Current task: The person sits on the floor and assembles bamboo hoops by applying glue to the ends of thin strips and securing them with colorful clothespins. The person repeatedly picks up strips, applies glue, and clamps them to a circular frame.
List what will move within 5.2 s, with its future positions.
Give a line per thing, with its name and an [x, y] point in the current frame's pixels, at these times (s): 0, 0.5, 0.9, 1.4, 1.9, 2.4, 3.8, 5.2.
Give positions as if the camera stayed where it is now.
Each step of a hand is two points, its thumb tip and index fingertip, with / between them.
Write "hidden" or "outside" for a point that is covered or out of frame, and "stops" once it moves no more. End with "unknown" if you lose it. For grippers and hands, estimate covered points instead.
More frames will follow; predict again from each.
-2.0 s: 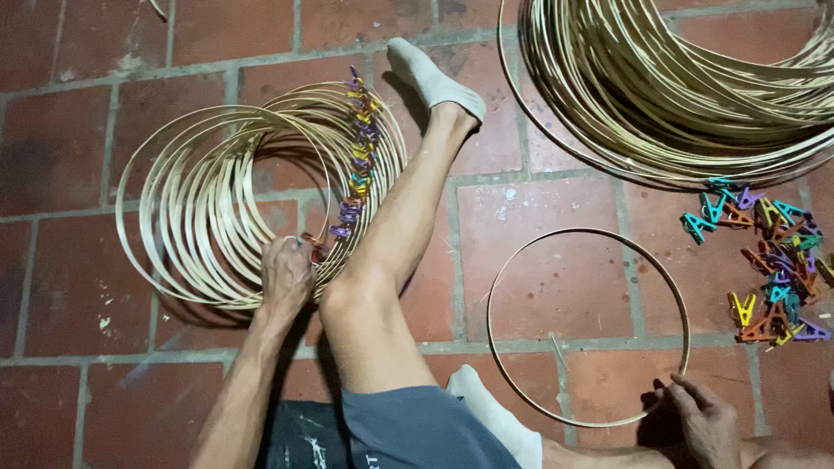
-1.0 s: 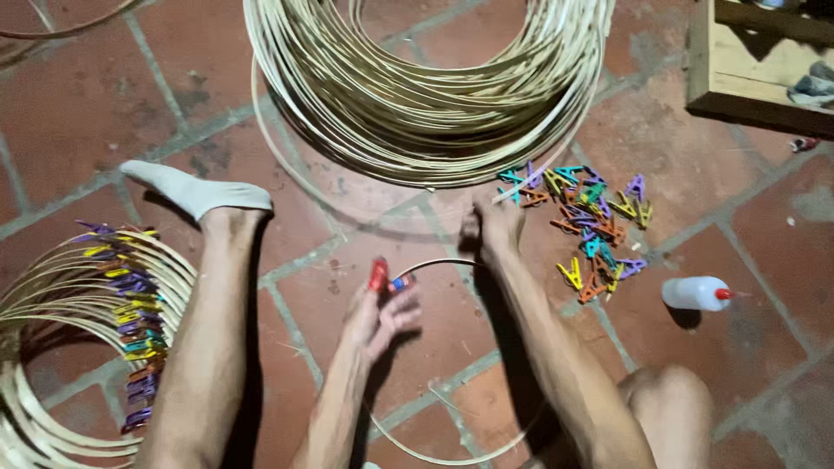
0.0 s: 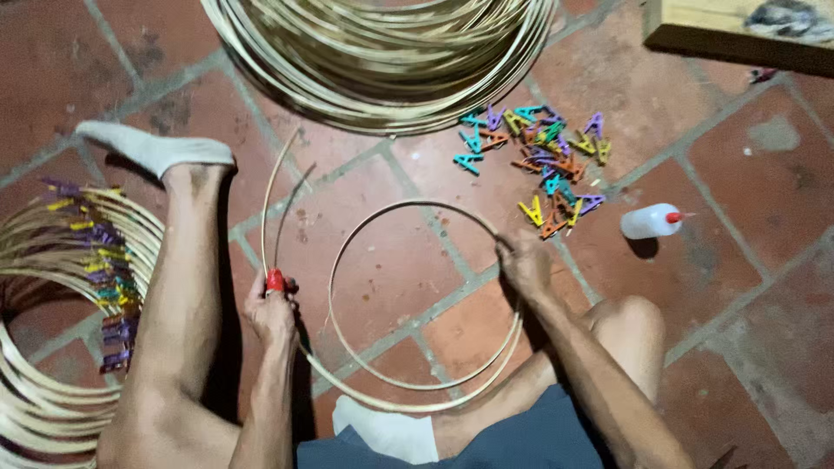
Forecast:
round bamboo template hoop: [425, 294] [424, 301] [422, 308] [413, 310] [409, 307] [412, 320] stops
thin bamboo strip: [384, 404] [406, 399] [423, 322] [422, 319] [418, 322] [418, 314] [389, 307] [394, 338]
white glue bottle with red cap: [652, 221] [652, 221] [652, 221] [652, 221] [652, 221] [652, 221] [652, 221] [545, 373]
left hand: [278, 271]/[277, 262] [288, 267]/[292, 258] [331, 288]/[342, 281] [378, 243]/[390, 253] [406, 252]/[405, 261] [345, 217]/[358, 217] [430, 418]/[439, 393] [466, 440]/[437, 375]
right hand: [499, 242]/[499, 234] [500, 239]/[496, 235] [465, 228]/[464, 230] [442, 234]/[441, 235] [432, 249]/[429, 251] [457, 220]/[459, 223] [505, 391]/[504, 370] [554, 398]/[531, 335]

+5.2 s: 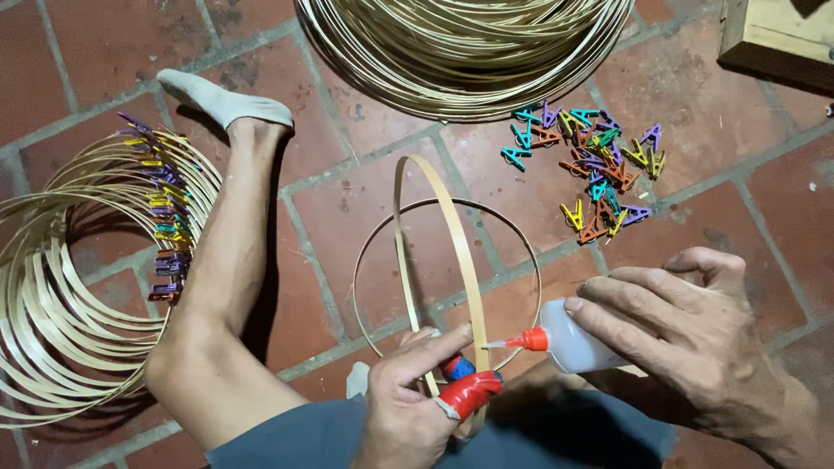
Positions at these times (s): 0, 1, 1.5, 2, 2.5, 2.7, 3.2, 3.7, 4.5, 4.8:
thin bamboo strip: [440, 289] [449, 267] [457, 258] [439, 270] [439, 278] [442, 278] [447, 286] [456, 296] [407, 343] [311, 363]
white glue bottle with red cap: [584, 336] [672, 236] [696, 243] stops
yellow clothespin: [573, 216] [573, 216] [573, 216] [552, 229] [502, 383] [502, 388] [475, 396] [496, 400] [491, 435] [481, 396]
orange clothespin: hidden hidden [596, 227] [596, 227] [596, 227] [596, 227] [596, 227] [612, 219] [428, 373] [386, 370]
left hand: [492, 389]/[474, 330] [469, 383]/[455, 327] [430, 386]/[430, 319] [457, 397]/[448, 346] [468, 424]/[467, 376] [462, 420]/[464, 372] [414, 418]/[423, 384] [449, 399]/[449, 383] [451, 427]/[448, 410] [408, 403]/[418, 382]
right hand: [584, 367]/[575, 303] [660, 253]/[698, 217] [665, 265]/[664, 253] [554, 241]/[567, 233] [534, 393]/[503, 366] [529, 397]/[500, 367] [613, 227]/[605, 227] [611, 221]/[614, 213] [467, 380]/[446, 316] [476, 331]/[460, 295]

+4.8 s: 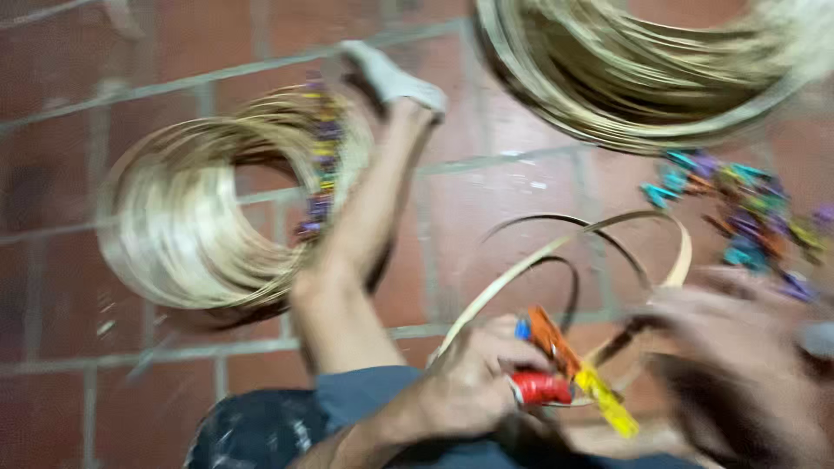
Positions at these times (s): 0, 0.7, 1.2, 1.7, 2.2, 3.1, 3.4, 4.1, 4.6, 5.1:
round bamboo template hoop: [554, 310] [546, 305] [525, 294] [525, 294] [525, 294] [567, 294] [570, 293] [556, 304] [559, 310] [555, 311]
thin bamboo strip: [560, 306] [166, 201] [210, 135] hidden hidden hidden hidden hidden hidden hidden
thin bamboo strip: hidden hidden [586, 105] [567, 252] [536, 319] [498, 353] [494, 357] [527, 324] [569, 296] [571, 297]
orange clothespin: [553, 341] [282, 218] [288, 217] stops
left hand: [533, 381]/[547, 365] [269, 254]/[270, 234] [396, 35]/[392, 22] [450, 183]/[449, 185] [434, 192]/[414, 169] [441, 211]/[435, 198] [443, 218]/[436, 203] [469, 229]/[472, 214] [506, 218]/[514, 223] [564, 231]/[581, 230]
right hand: [614, 338]/[610, 296] [625, 302]/[620, 295] [638, 111]/[638, 120] [600, 256]/[600, 256] [818, 292]/[829, 279] [678, 275]/[680, 256] [687, 267]/[690, 255] [647, 264]/[643, 254] [632, 243]/[627, 243] [625, 244]/[621, 242]

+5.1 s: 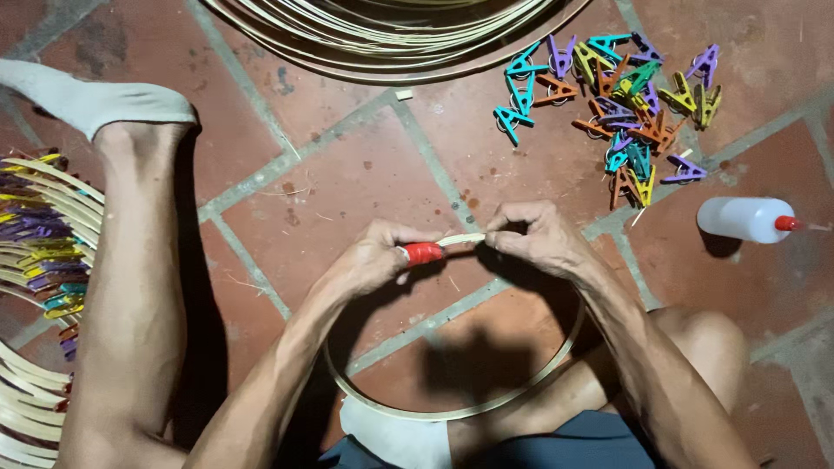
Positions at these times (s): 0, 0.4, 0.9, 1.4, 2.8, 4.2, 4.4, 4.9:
thin bamboo strip: [455, 327] [459, 328] [458, 370] outside [413, 400] [415, 430] [424, 430] [432, 391]
white glue bottle with red cap: [747, 219] [747, 219] [747, 219] [747, 219] [735, 252] outside outside [758, 296]
left hand: [423, 254]/[442, 242] [439, 259]/[455, 248] [375, 279]/[391, 265] outside outside outside outside outside/[443, 468]
right hand: [492, 240]/[488, 238] [482, 243]/[479, 247] [533, 282]/[527, 287] outside [715, 256]/[771, 231] outside outside [707, 267]/[761, 233]

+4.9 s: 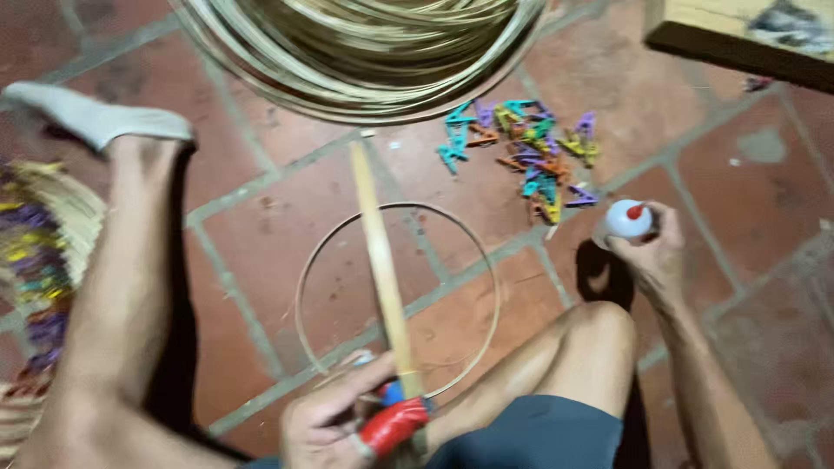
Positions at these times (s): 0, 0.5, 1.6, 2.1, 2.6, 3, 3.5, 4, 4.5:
thin bamboo strip: [388, 293] [389, 281] [409, 280] [422, 277] [416, 286] [426, 298] [418, 327] [426, 345] outside
yellow clothespin: [551, 208] [551, 208] [481, 365] [469, 383] [439, 397] [440, 406] [450, 436] [450, 457] outside
orange clothespin: [530, 203] [530, 203] [530, 203] [530, 203] [530, 203] [519, 204] [474, 304] [333, 445] outside
left hand: [415, 413]/[397, 352] [395, 406]/[387, 352] [437, 414]/[433, 369] [438, 420]/[440, 365] [390, 429]/[397, 384] [405, 406]/[409, 375] [420, 430]/[421, 404] [423, 447]/[416, 426] outside
right hand: [611, 235]/[643, 204] [592, 240]/[591, 229] [518, 377]/[498, 344] [512, 397]/[483, 359] [550, 185]/[551, 187] [528, 230]/[517, 208] [563, 270]/[548, 244] [439, 386]/[409, 334] [503, 271]/[500, 264]

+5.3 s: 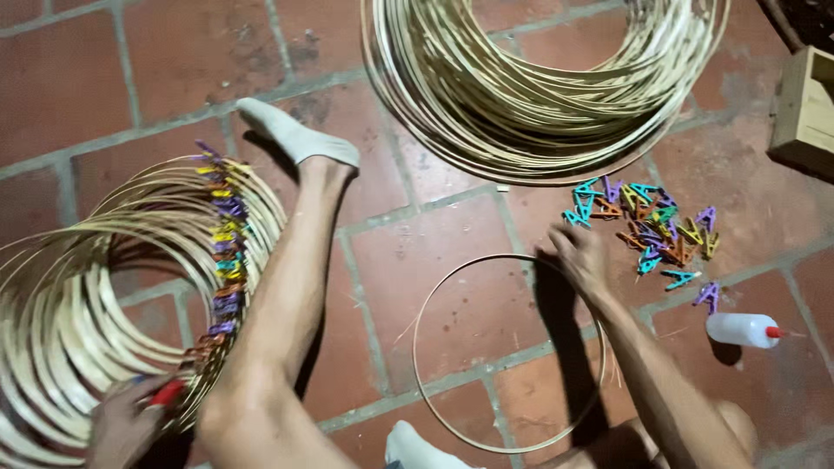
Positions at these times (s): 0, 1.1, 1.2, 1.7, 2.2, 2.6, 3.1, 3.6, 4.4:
round bamboo template hoop: [509, 353] [509, 353] [509, 353] [509, 353] [542, 314] [533, 347] [527, 345] [521, 350] [536, 347]
thin bamboo strip: hidden [535, 333] [501, 368] [461, 421] [477, 417] [498, 432] [522, 342] [517, 355] [535, 339]
left hand: [163, 402]/[171, 372] [444, 302]/[458, 304] [433, 337]/[447, 338] [372, 285]/[354, 268] [384, 275]/[379, 263] [418, 276]/[415, 262] [455, 276]/[462, 276] [515, 286]/[521, 287] [503, 231]/[509, 225]
right hand: [553, 233]/[555, 228] [681, 217]/[724, 206] [678, 230]/[689, 226] [627, 277]/[627, 263] [621, 279]/[616, 273] [598, 291]/[594, 290] [563, 273]/[562, 280] [548, 287]/[543, 288] [595, 272]/[594, 274]

